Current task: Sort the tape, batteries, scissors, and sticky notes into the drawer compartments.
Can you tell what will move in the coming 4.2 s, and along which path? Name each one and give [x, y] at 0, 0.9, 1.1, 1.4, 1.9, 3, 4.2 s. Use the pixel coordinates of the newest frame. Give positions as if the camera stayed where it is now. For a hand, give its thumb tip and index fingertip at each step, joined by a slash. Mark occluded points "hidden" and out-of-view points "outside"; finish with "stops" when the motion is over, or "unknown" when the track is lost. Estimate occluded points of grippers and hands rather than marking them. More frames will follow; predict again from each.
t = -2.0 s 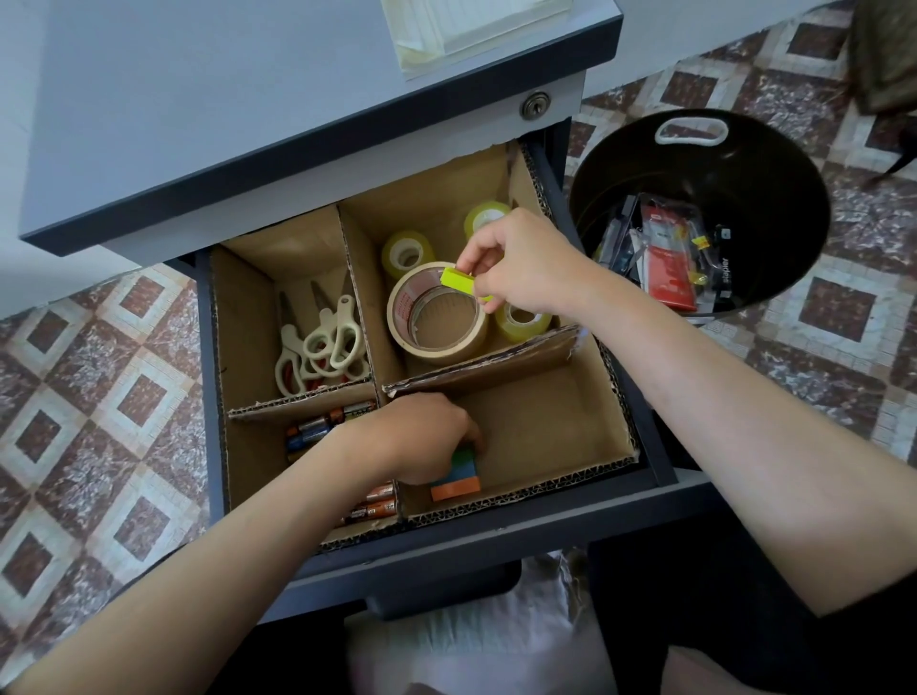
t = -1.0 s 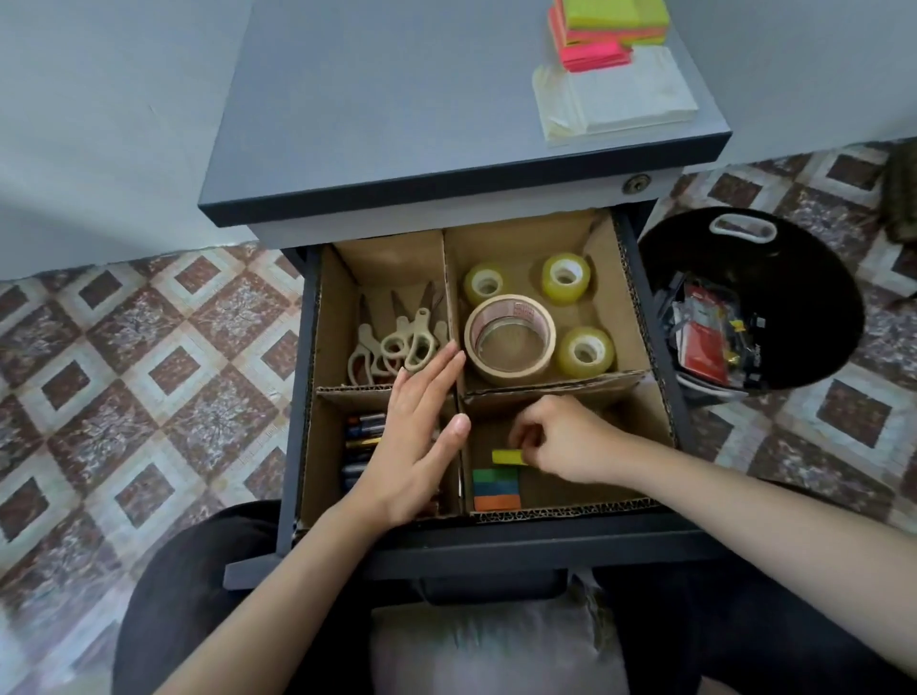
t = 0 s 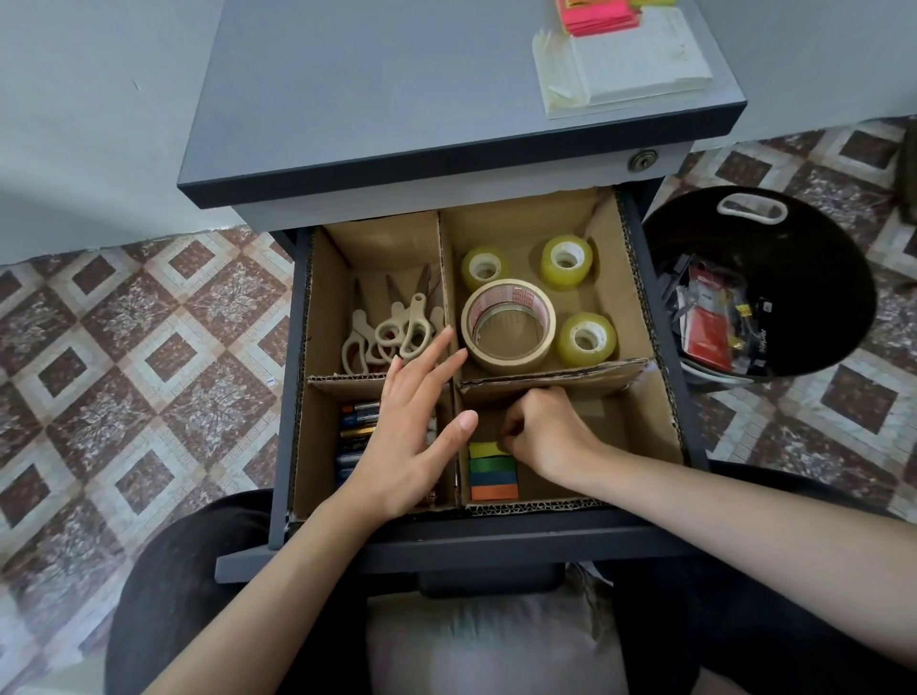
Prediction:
right hand: [500, 434]/[499, 439] [492, 443]/[466, 441] [506, 420]/[492, 418] [482, 462]/[474, 432] [476, 450]/[467, 431] [518, 436]/[501, 438] [497, 448]/[504, 431]

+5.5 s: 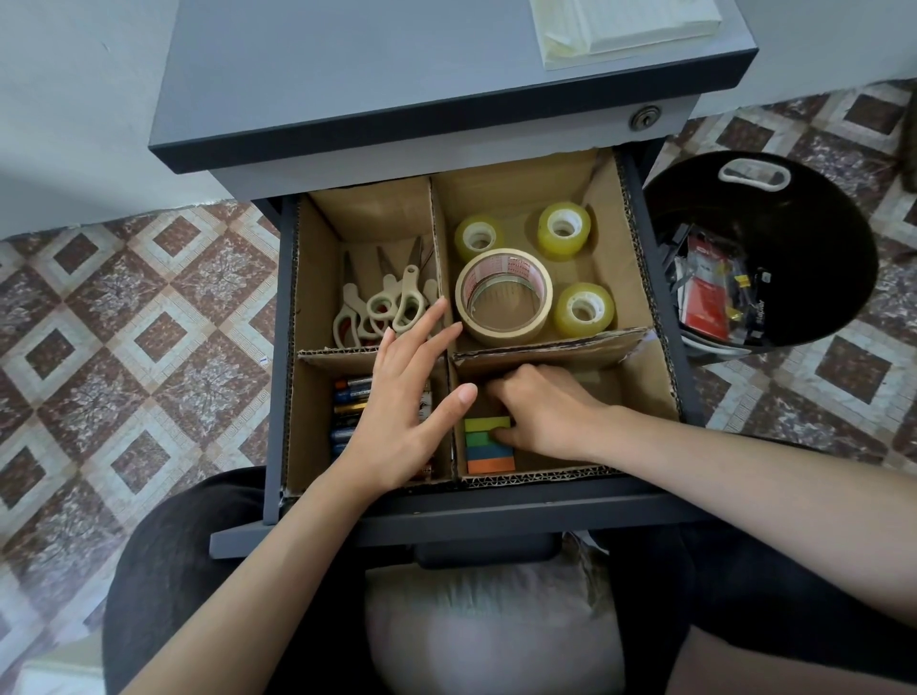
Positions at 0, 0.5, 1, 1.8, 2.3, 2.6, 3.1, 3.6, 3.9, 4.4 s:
pink sticky note strip: hidden outside outside outside outside outside outside [493, 27] [490, 36] [488, 56]
small bunch of pink sticky note strips: hidden outside outside outside outside outside outside outside outside [594, 2]
left hand: [475, 376]/[469, 318] [477, 383]/[470, 319] [472, 201]/[488, 192] outside outside outside outside [485, 21]/[489, 20] [469, 17]/[487, 9] [486, 27]/[480, 23]
right hand: [483, 426]/[484, 393] [523, 386]/[515, 397] [614, 231]/[602, 241] outside outside outside outside outside outside outside

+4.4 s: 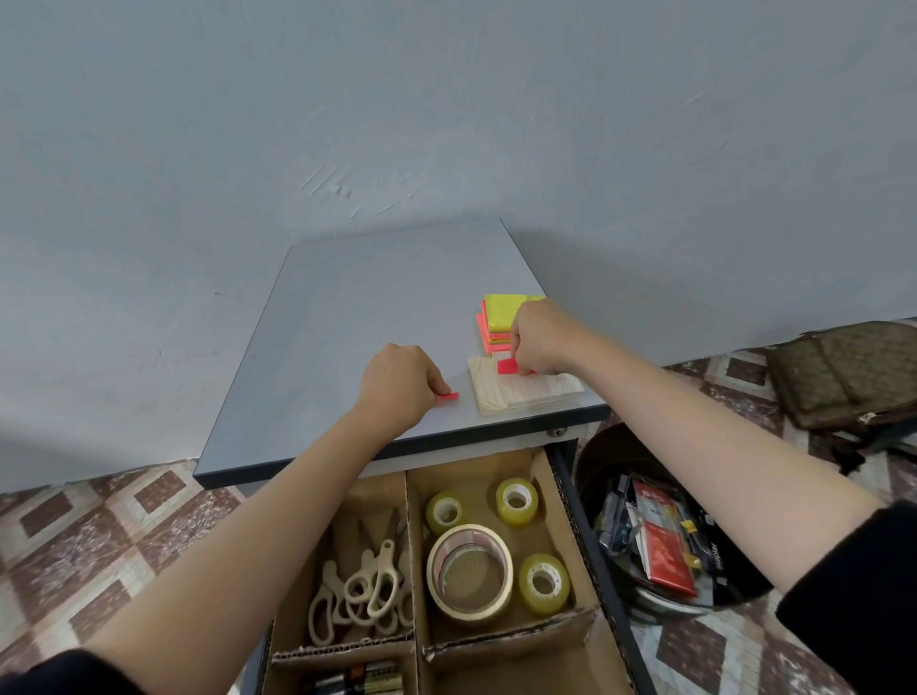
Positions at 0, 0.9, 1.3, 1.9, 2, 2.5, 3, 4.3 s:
pink sticky note strip: [446, 397] [426, 518] outside hidden hidden hidden outside outside
small bunch of pink sticky note strips: [510, 367] [499, 480] [492, 584] [483, 551] [484, 552] [493, 549] [501, 545] outside
left hand: [443, 383]/[440, 378] [429, 520]/[442, 512] outside/[491, 692] [461, 664]/[469, 670] [461, 663]/[469, 669] [464, 663]/[472, 668] [474, 666]/[504, 653] [412, 625]/[414, 562]
right hand: [526, 359]/[519, 354] [497, 494]/[483, 500] [496, 593]/[474, 566] [486, 557]/[480, 556] [489, 556]/[484, 558] [499, 556]/[493, 555] [509, 553]/[503, 554] [482, 692]/[483, 691]

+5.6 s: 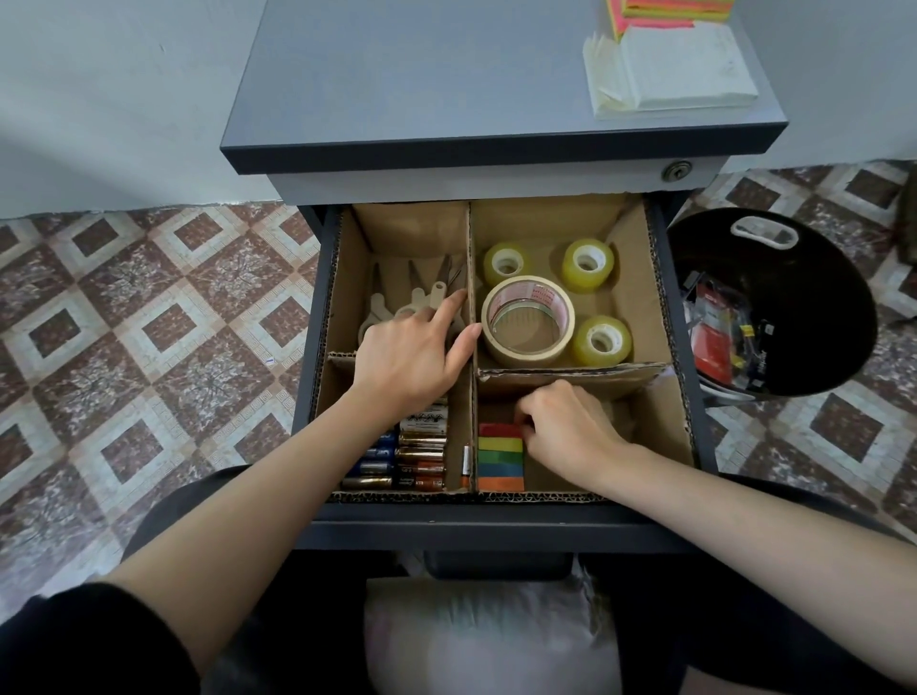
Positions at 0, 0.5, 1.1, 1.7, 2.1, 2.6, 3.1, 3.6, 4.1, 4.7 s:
cream-white sticky note pads: [626, 75] [626, 75] [626, 75] [626, 75] [626, 75] [626, 75] [626, 75] [626, 75] [624, 82] [602, 98]
white sticky note pad: [689, 64] [689, 64] [689, 64] [689, 64] [689, 64] [689, 64] [689, 64] [689, 64] [688, 61] [658, 98]
left hand: [475, 321]/[457, 279] [474, 318]/[458, 279] [477, 320]/[457, 283] [478, 320]/[455, 288] [477, 320]/[456, 290] [479, 322]/[456, 290] [479, 317]/[466, 281] [577, 167]/[569, 179] [657, 129]/[640, 9] [619, 155]/[599, 21]
right hand: [523, 419]/[513, 416] [523, 406]/[510, 411] [517, 416]/[498, 415] [525, 434]/[529, 418] [513, 436]/[521, 414] [515, 428]/[514, 409] [589, 401]/[577, 406] [740, 222]/[722, 231] [697, 74]/[722, 14] [661, 137]/[680, 34]

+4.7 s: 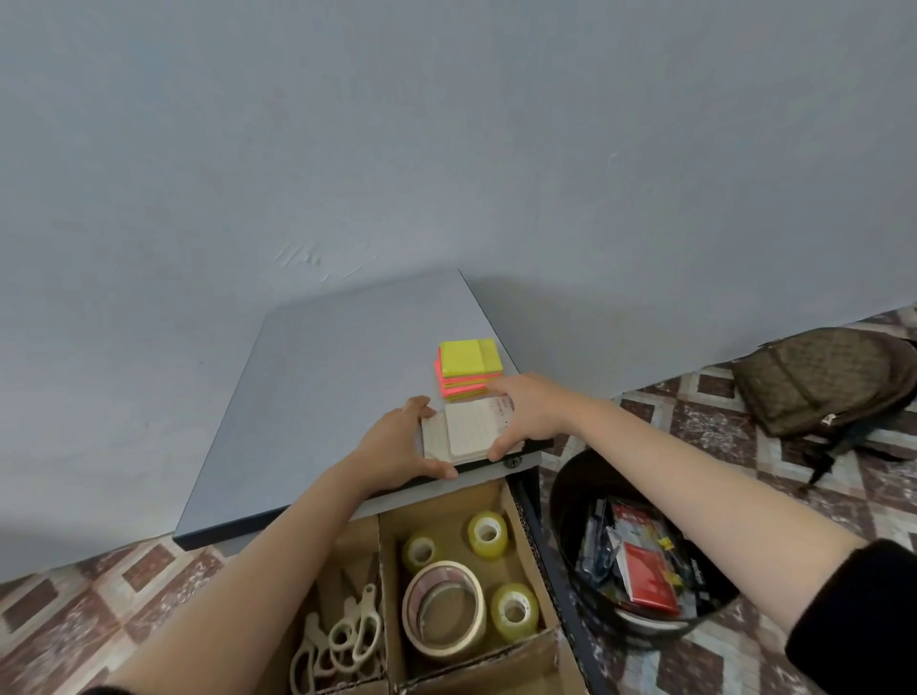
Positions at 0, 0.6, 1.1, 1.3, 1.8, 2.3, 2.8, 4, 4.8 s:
cream-white sticky note pads: [443, 437] [477, 440] [507, 670] outside outside outside outside stops
white sticky note pad: [480, 426] [555, 408] [519, 496] [495, 507] [480, 512] [476, 519] [501, 553] outside outside
left hand: [462, 471]/[431, 394] [472, 476]/[460, 390] outside/[506, 642] outside outside outside/[524, 691] outside/[435, 652] outside/[423, 639] outside/[419, 637]
right hand: [482, 456]/[480, 390] [552, 404]/[560, 418] [530, 485]/[516, 497] [506, 501]/[489, 512] [489, 508]/[474, 520] [485, 512]/[474, 526] [510, 565]/[487, 542] outside outside

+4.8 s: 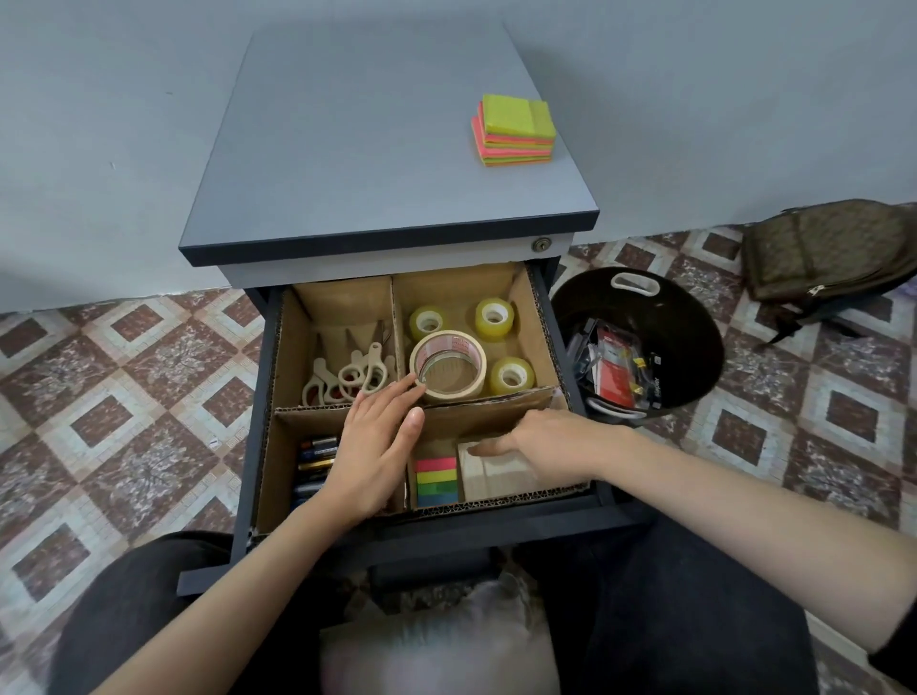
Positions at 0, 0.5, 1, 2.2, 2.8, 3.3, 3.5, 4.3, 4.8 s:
yellow-topped neon sticky note stack: [517, 118] [517, 118] [523, 116] [439, 114] [406, 141] [408, 157] [403, 156] [447, 441] [495, 464]
yellow-topped neon sticky note stack: [514, 146] [514, 146] [514, 146] [512, 129] [511, 132] [516, 138] [522, 126] [460, 311] [460, 315]
left hand: [423, 406]/[430, 377] [451, 278]/[454, 247] [531, 126]/[531, 64] [452, 143]/[443, 54] [417, 166]/[407, 83] [416, 186]/[408, 103] [412, 186]/[403, 102] [463, 475]/[487, 425] [514, 489]/[530, 431]
right hand: [536, 439]/[460, 444] [538, 271]/[531, 282] [585, 159]/[577, 164] [519, 156]/[517, 119] [513, 167]/[510, 111] [511, 168]/[520, 126] [516, 166]/[532, 132] [452, 322]/[457, 305] [456, 321]/[461, 307]

